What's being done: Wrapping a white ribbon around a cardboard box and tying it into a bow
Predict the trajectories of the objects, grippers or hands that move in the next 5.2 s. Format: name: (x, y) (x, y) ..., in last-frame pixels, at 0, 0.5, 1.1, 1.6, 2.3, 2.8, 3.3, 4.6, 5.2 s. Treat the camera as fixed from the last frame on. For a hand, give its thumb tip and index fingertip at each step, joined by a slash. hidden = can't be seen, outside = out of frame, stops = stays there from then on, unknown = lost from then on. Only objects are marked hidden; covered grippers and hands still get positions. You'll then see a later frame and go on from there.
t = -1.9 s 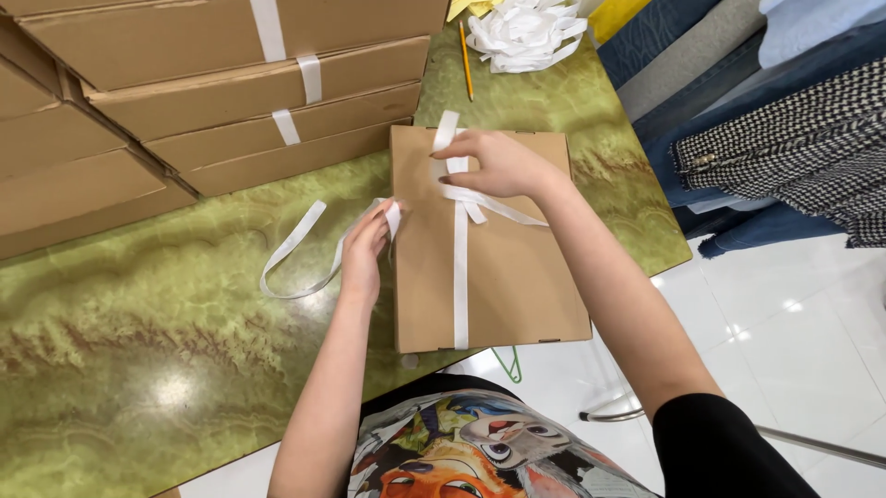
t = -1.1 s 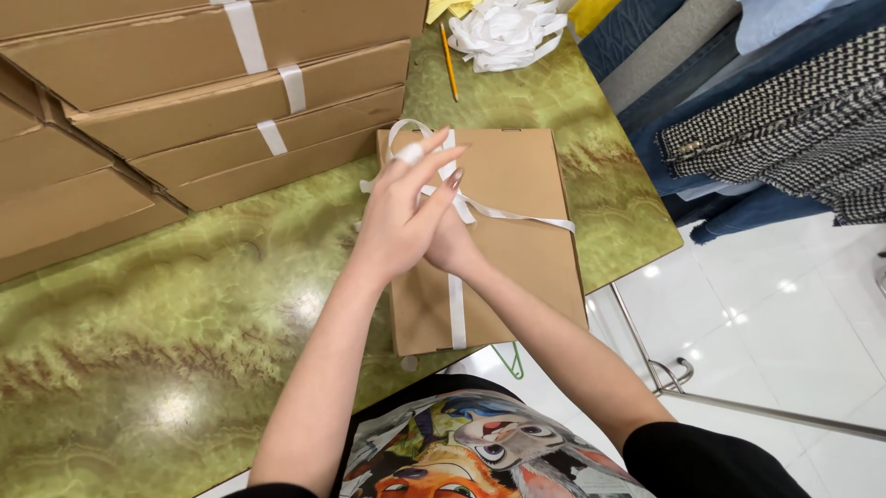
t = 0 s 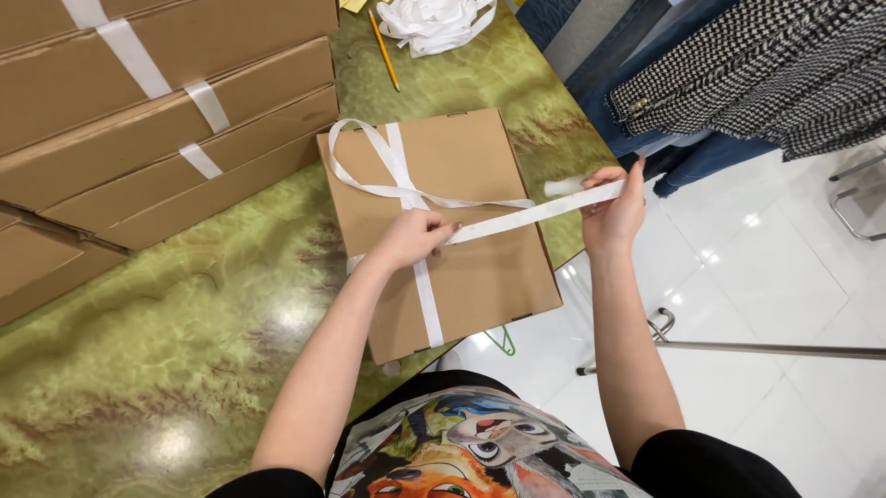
white satin ribbon: (446, 221) (417, 231) (413, 232) (408, 244) (405, 242) (406, 244) (407, 242) (409, 245) (417, 243)
left hand: (454, 232)/(448, 246) (338, 260)/(343, 264) (409, 255)/(409, 264) (354, 282)/(358, 285) (393, 282)/(396, 295) (387, 277)/(389, 289) (375, 271)/(375, 283) (394, 266)/(397, 276) (417, 255)/(419, 270)
right hand: (641, 162)/(596, 175) (570, 170)/(544, 188) (434, 201)/(416, 230) (423, 231)/(422, 252) (396, 251)/(405, 272) (418, 242)/(417, 254) (412, 269)/(424, 259) (423, 264)/(420, 262) (437, 255)/(434, 252)

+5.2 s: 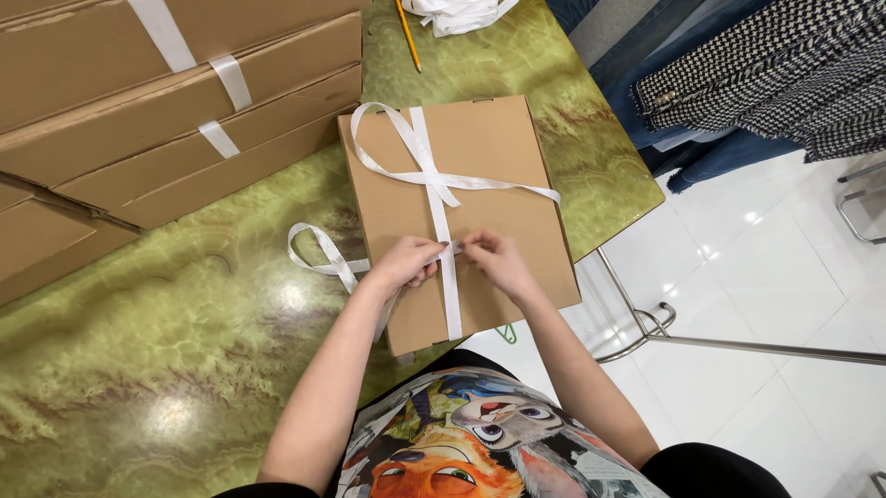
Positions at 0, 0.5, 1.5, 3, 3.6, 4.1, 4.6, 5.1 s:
white satin ribbon: (443, 235) (444, 231) (445, 244) (441, 246) (439, 221) (443, 214) stops
left hand: (443, 248)/(445, 263) (451, 243)/(448, 263) (416, 260)/(412, 264) (409, 240)/(365, 209) (411, 243)/(363, 213) (416, 220)/(380, 178) (446, 227)/(445, 210) (427, 213)/(413, 213)
right hand: (463, 248)/(459, 245) (461, 240)/(458, 252) (633, 218)/(631, 222) (671, 193)/(692, 202) (464, 193)/(469, 176) (473, 200)/(470, 200) (472, 216)/(472, 207) (482, 192)/(484, 189)

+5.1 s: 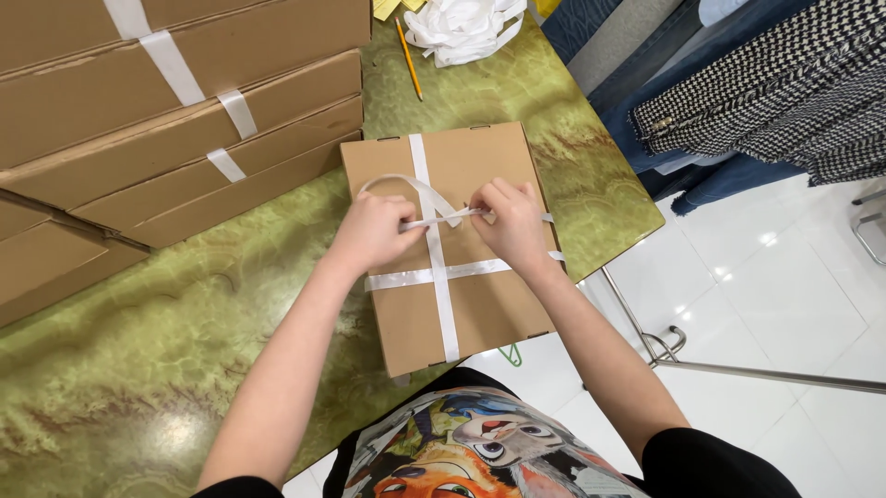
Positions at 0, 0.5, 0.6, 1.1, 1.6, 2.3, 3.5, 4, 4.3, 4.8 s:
white satin ribbon: (433, 230) (432, 221) (431, 222) (431, 224) (434, 236) (433, 248) (442, 248) (438, 255) stops
left hand: (420, 232)/(407, 232) (313, 221)/(302, 233) (297, 221)/(287, 232) (306, 230)/(306, 233) (364, 241)/(360, 251) (397, 274)/(395, 274) (437, 228)/(448, 202) (425, 235)/(419, 239) (427, 240)/(428, 243) (420, 240)/(420, 242)
right hand: (475, 213)/(475, 210) (510, 196)/(508, 195) (515, 196)/(513, 193) (562, 186)/(561, 171) (547, 224)/(564, 177) (397, 221)/(392, 239) (450, 242)/(445, 245) (457, 222)/(461, 227) (447, 224)/(450, 231) (434, 225)/(435, 230)

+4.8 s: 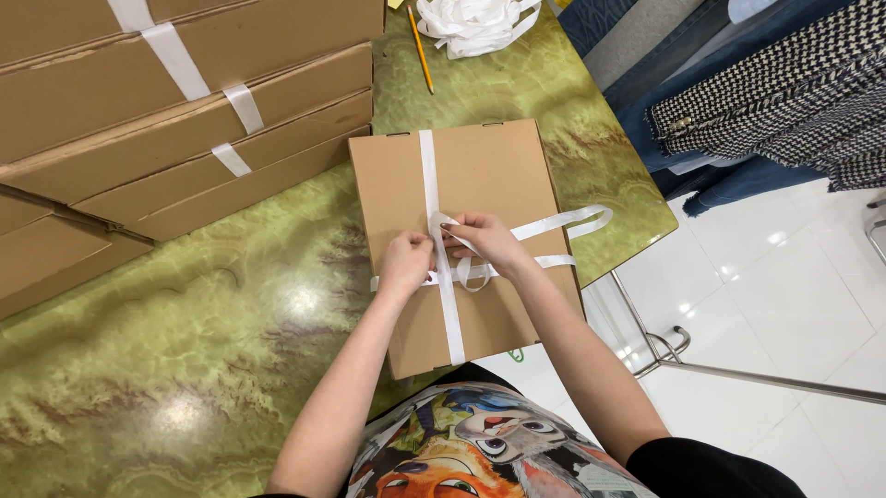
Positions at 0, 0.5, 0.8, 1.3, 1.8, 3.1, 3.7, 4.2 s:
white satin ribbon: (443, 255) (443, 253) (444, 253) (442, 249) (442, 245) (437, 229) (438, 235) (439, 240)
left hand: (427, 242)/(427, 243) (428, 244)/(438, 249) (428, 240)/(440, 245) (432, 242)/(443, 245) (422, 237)/(420, 234) (218, 229)/(216, 226) (102, 274)/(101, 282) (92, 280)/(91, 286)
right hand: (443, 228)/(443, 233) (449, 223)/(450, 229) (467, 222)/(468, 226) (453, 238)/(440, 236) (451, 235)/(437, 235) (488, 209)/(481, 197) (508, 220)/(498, 214) (515, 228)/(506, 221)

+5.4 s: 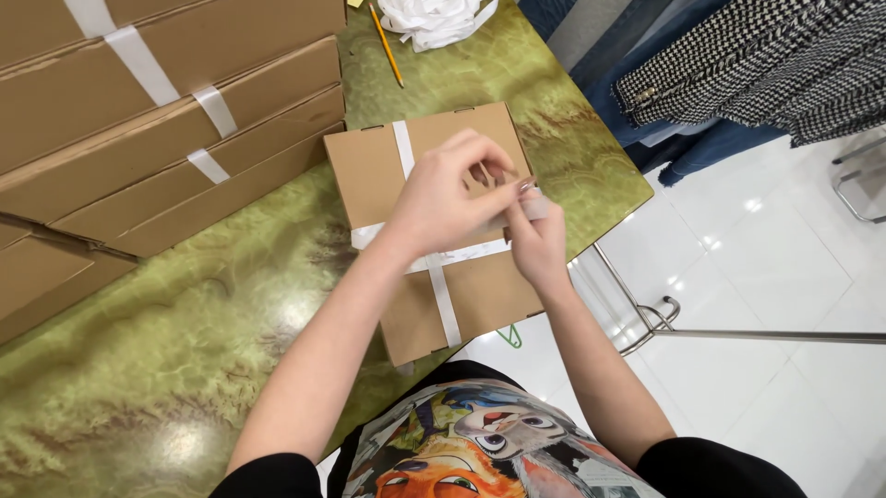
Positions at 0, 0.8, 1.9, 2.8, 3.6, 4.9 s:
left hand: (512, 187)/(510, 168) (502, 246)/(499, 258) (492, 218)/(492, 230) (480, 211)/(484, 223) (471, 212)/(474, 222) (454, 201)/(459, 212)
right hand: (511, 191)/(500, 221) (562, 177)/(539, 179) (559, 219)/(556, 215) (588, 208)/(586, 214) (591, 225)/(607, 215) (617, 155)/(616, 134)

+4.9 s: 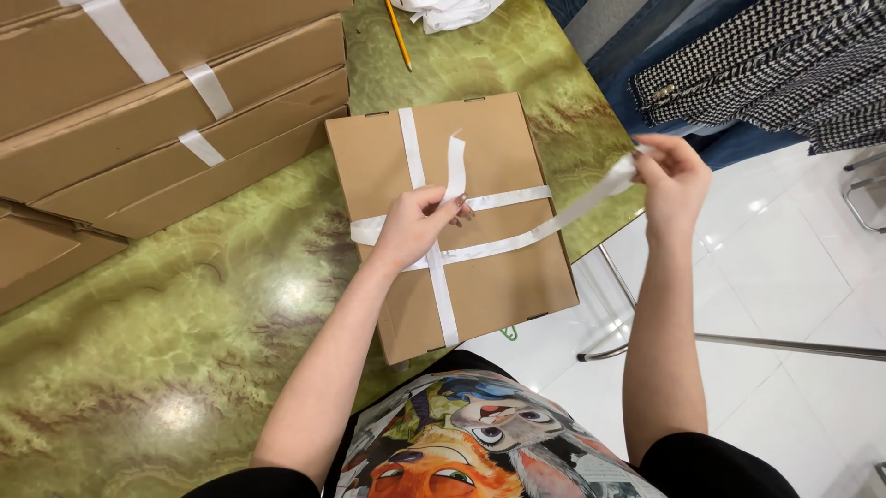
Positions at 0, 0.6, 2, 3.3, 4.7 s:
white satin ribbon: (436, 255) (425, 239) (435, 220) (443, 234) (433, 228)
left hand: (464, 201)/(469, 213) (417, 187)/(427, 202) (444, 187)/(452, 183) (450, 198)/(445, 194) (440, 197)/(440, 206)
right hand: (637, 159)/(638, 137) (399, 202)/(388, 197) (485, 191)/(478, 197) (477, 175)/(467, 177) (473, 176)/(471, 188)

